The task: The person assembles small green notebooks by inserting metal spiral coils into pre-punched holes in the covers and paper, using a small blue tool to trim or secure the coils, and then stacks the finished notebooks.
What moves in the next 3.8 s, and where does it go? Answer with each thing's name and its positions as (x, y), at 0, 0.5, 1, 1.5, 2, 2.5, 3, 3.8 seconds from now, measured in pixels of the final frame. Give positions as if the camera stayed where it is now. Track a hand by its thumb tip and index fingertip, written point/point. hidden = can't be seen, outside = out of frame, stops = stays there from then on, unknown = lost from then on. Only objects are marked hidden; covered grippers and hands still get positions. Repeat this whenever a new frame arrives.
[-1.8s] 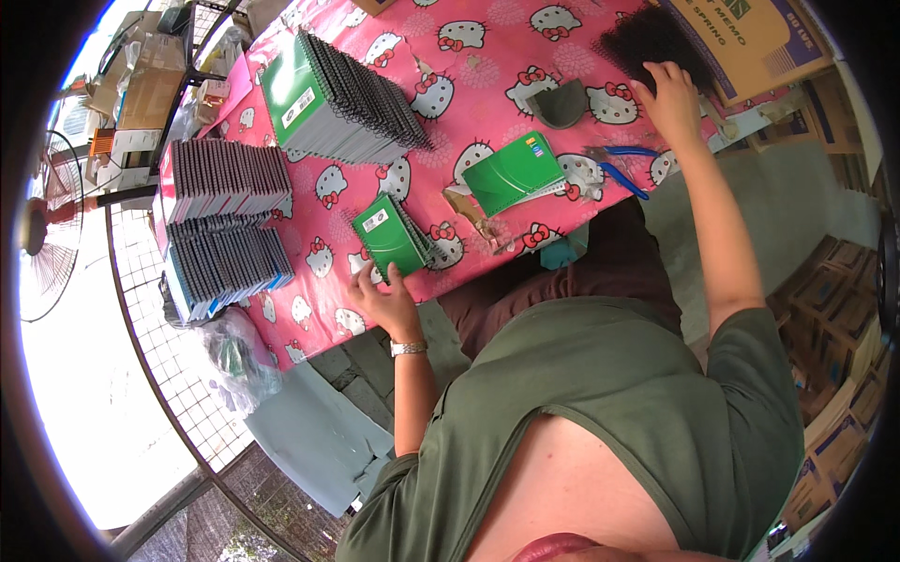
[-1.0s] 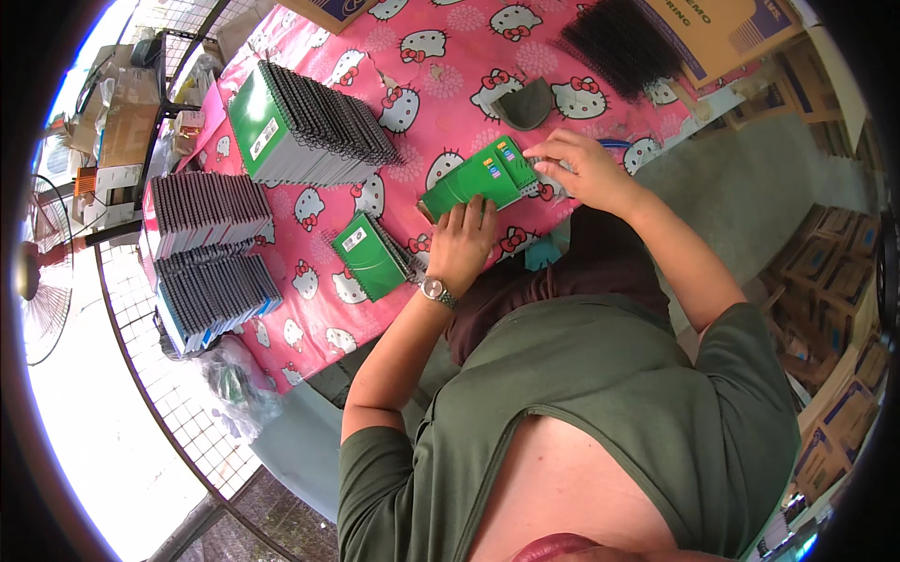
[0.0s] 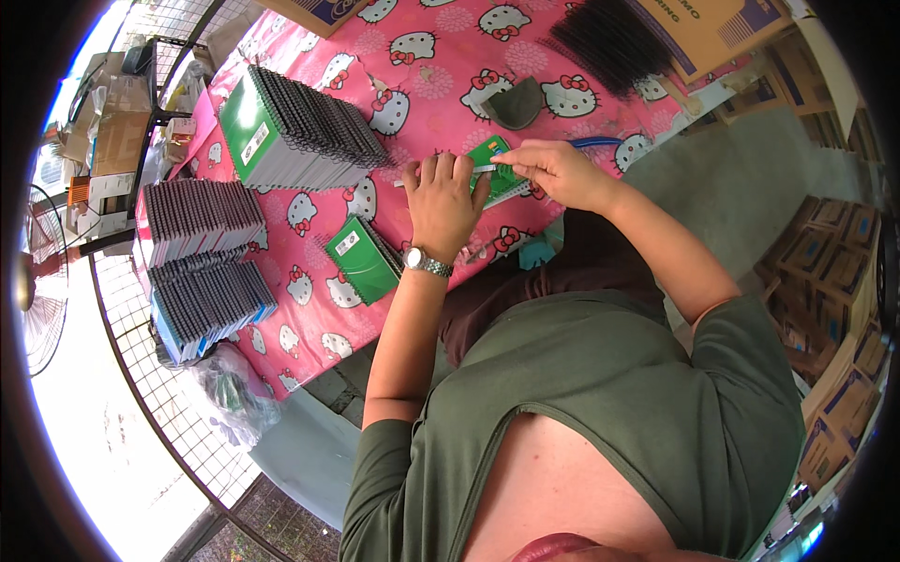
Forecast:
dark grey rubber pad: (513, 104) (513, 104) (509, 162) (496, 182) (486, 167) (473, 174) (485, 176) (511, 83)
small green notebook: (453, 176) (452, 182) (465, 191) (463, 189) (467, 198) (479, 196) (479, 197) (480, 179)
black spiral coil: (513, 173) (512, 180) (516, 190) (500, 194) (483, 197) (488, 192) (488, 194) (472, 165)
left hand: (481, 178)/(467, 165) (490, 185)/(484, 167) (486, 197)/(468, 179) (488, 202)/(467, 178) (480, 202)/(457, 180) (468, 204)/(454, 183) (467, 202)/(452, 181) (446, 189)/(438, 177)
right hand: (517, 176)/(497, 165) (497, 155)/(495, 134) (522, 174)/(500, 159) (523, 188)/(491, 182) (493, 168)/(467, 161) (494, 182)/(489, 180) (501, 176)/(481, 169) (490, 148)/(487, 131)

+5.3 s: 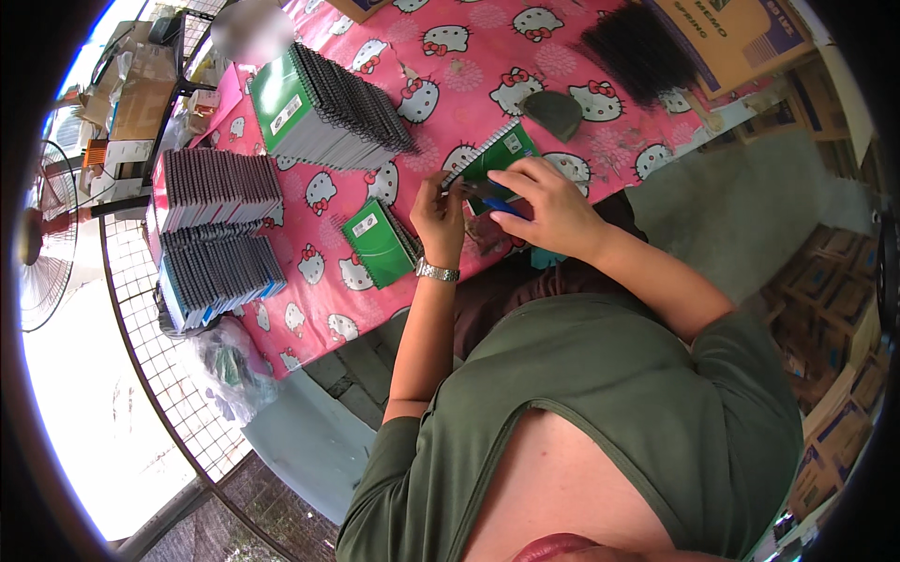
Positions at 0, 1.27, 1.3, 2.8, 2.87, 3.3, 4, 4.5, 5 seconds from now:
blue-handled cutting pliers: (495, 200) (614, 159) (617, 154) (627, 153) stops
dark grey rubber pad: (553, 112) (553, 112) (553, 112) (553, 112) (553, 112) (553, 112) (526, 185) (514, 167) (485, 168)
small green notebook: (495, 162) (387, 235) (387, 245) (378, 238) stops
small green notebook: (505, 191) (505, 191) (505, 191) (493, 180) (493, 179) (487, 184) (486, 187) (482, 190) (491, 192)
black spiral coil: hidden hidden hidden (541, 182) (541, 181) (536, 184) (519, 202) (513, 196) (497, 192)
left hand: (456, 184)/(449, 177) (373, 234)/(372, 218) (372, 229)/(371, 215) (503, 187)/(494, 174) (502, 187)/(494, 174) (515, 191)/(513, 172) (499, 200)/(488, 179) (500, 205)/(480, 179) (473, 197)/(460, 174)
right hand: (504, 217)/(497, 178) (621, 169)/(615, 140) (620, 161)/(614, 132) (544, 184)/(530, 173) (544, 187)/(533, 179) (538, 185)/(527, 164) (535, 199)/(513, 177) (521, 207)/(502, 185) (493, 193)/(476, 176)

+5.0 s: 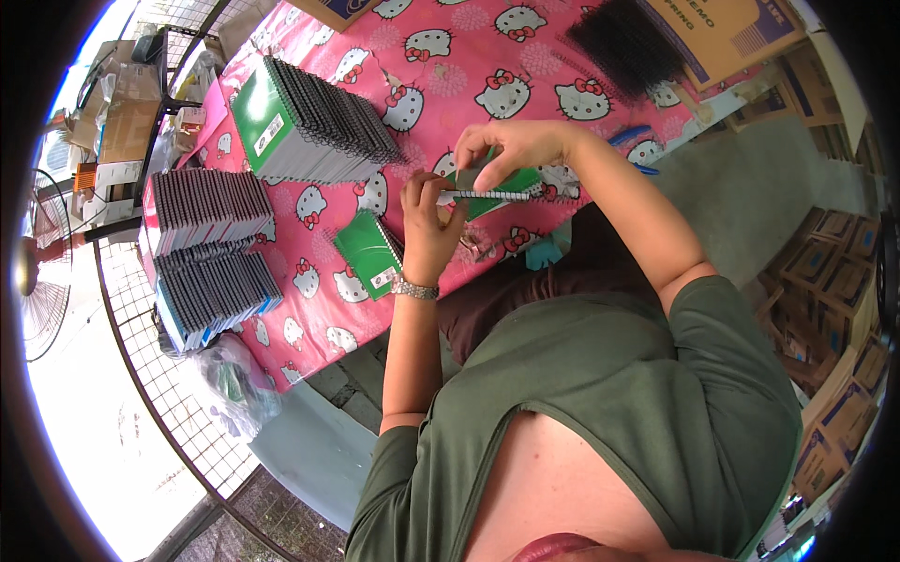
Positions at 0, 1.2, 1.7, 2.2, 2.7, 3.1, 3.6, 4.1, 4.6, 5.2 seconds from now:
blue-handled cutting pliers: (629, 143) (613, 152) (489, 236) (562, 165) (607, 137) stops
dark grey rubber pad: (474, 173) (503, 106) stops
small green notebook: (481, 198) (486, 173) (485, 168) (386, 234) (377, 257) stops
small green notebook: (513, 183) (513, 183) (513, 183) (513, 183) (500, 179) (524, 213) (490, 169) (455, 166) (452, 170) (444, 172)
black spiral coil: (488, 195) (481, 161) (482, 166) (357, 240) hidden hidden hidden hidden hidden hidden
black spiral coil: hidden hidden hidden hidden hidden (638, 78) (595, 102) (549, 130) (504, 159) (497, 167)
left hand: (464, 201)/(450, 179) (445, 192)/(444, 192) (460, 204)/(453, 195) (376, 275)/(370, 275) (484, 221)/(470, 201) (525, 243)/(520, 200) (505, 171)/(500, 157) (486, 168)/(476, 155) stops
right hand: (484, 197)/(466, 180) (616, 172)/(611, 137) (506, 240)/(490, 196) (569, 184)/(561, 146) (597, 76)/(597, 64) (625, 89)/(616, 60) (527, 217)/(528, 157) (500, 194)/(496, 152) (514, 157)/(498, 150) (504, 165)/(497, 149)

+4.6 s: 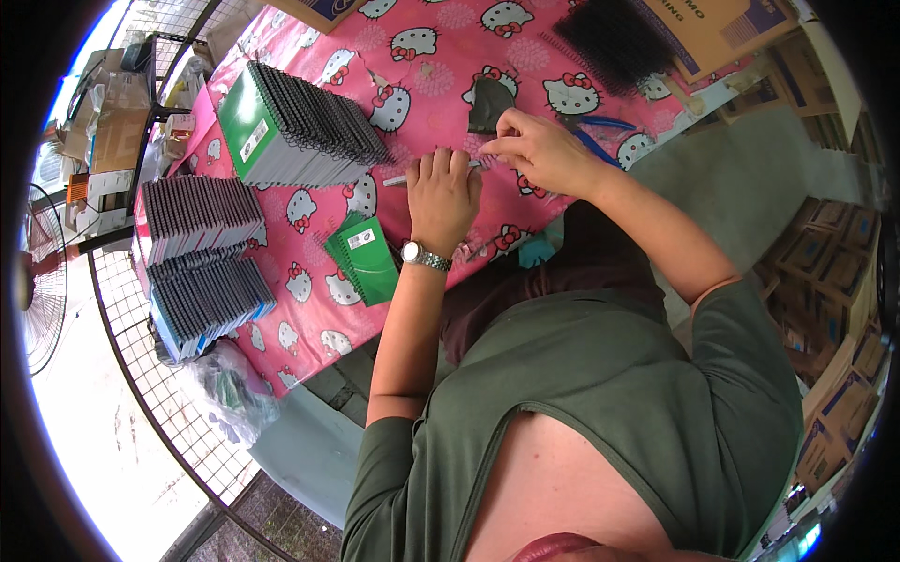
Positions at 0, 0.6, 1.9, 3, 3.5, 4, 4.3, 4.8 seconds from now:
blue-handled cutting pliers: (593, 132) (593, 132) (593, 132) (593, 132) (456, 213) (464, 235) (490, 222) (560, 152)
dark grey rubber pad: (491, 105) (491, 105) (485, 172) (534, 78) (535, 86) stops
small green notebook: (436, 173) (428, 175) (468, 184) (456, 165) (460, 163) (449, 167) (394, 220) (365, 257)
black spiral coil: (492, 159) (485, 166) (496, 188) (461, 158) (462, 147) (456, 157) (423, 195) hidden
left hand: (474, 172)/(463, 160) (473, 175)/(467, 155) (478, 197)/(459, 172) (440, 185)/(431, 176) (443, 191)/(435, 180) (438, 200)/(433, 185) (397, 233)/(394, 216) (354, 254)/(333, 247)
right hand: (502, 156)/(485, 149) (492, 165)/(484, 149) (503, 181)/(475, 170) (550, 117)/(545, 73) (494, 228)/(478, 181) (490, 239)/(476, 202) (521, 228)/(502, 192) (382, 261)/(386, 233)

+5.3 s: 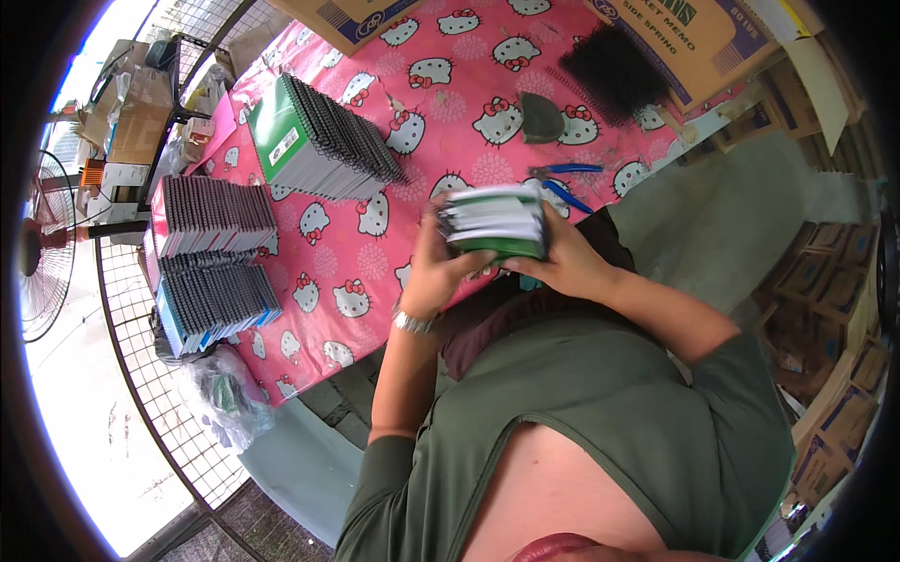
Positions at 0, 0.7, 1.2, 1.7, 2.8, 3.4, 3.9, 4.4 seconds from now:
blue-handled cutting pliers: (561, 181) (561, 181) (561, 181) (561, 181) (561, 181) (515, 187) (276, 227) (269, 232)
small stack of green spiral notebooks: (492, 225) (548, 223) (494, 195) (265, 119) hidden hidden hidden hidden
tall stack of green spiral notebooks: (318, 139) (318, 139) (318, 139) (318, 139) (309, 175) (296, 176) stops
left hand: (488, 258)/(463, 196) (540, 243)/(547, 193) (467, 212)/(466, 154) (243, 132)/(256, 128) (326, 199)/(333, 179) (297, 237)/(290, 239) (283, 231)/(285, 230) (284, 232)/(284, 228)
right hand: (506, 273)/(511, 201) (557, 256)/(569, 198) (511, 231)/(522, 150) (263, 118)/(298, 79) (360, 203)/(382, 183) (534, 197)/(522, 163) (330, 167)/(313, 158) (325, 170)/(310, 163)

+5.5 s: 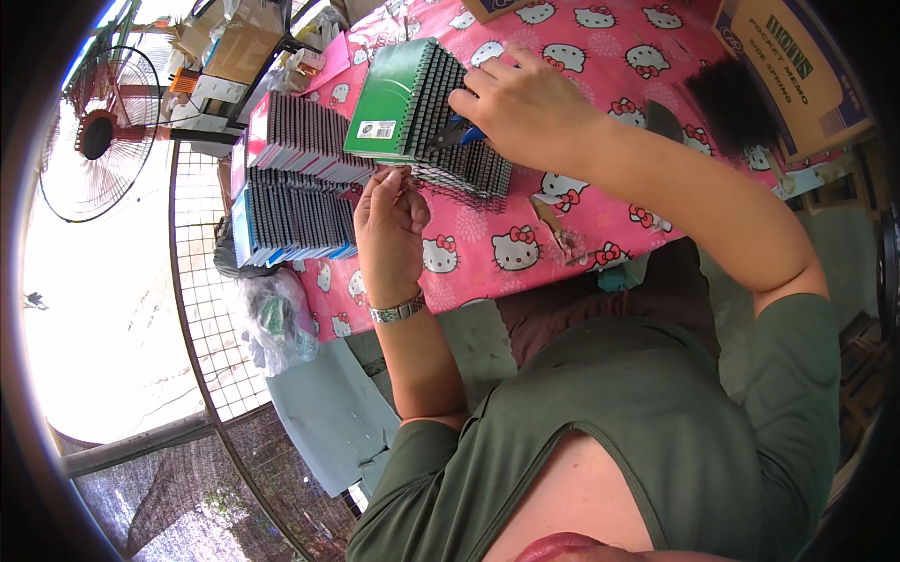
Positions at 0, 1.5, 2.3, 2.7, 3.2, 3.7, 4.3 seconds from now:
blue-handled cutting pliers: (461, 135) (460, 149) (464, 156) (472, 156) (482, 153) stops
left hand: (395, 172)/(402, 167) (424, 180)/(420, 176) (438, 184)/(427, 175) (436, 184)/(428, 174) (430, 187)/(422, 180) (431, 186)/(425, 182) (446, 186)/(437, 184)
right hand: (478, 111)/(474, 104) (481, 125)/(478, 118) (491, 141)/(493, 135) (487, 134)/(481, 126) (496, 135)/(490, 125) (499, 144)/(499, 139) (503, 140)/(501, 135)

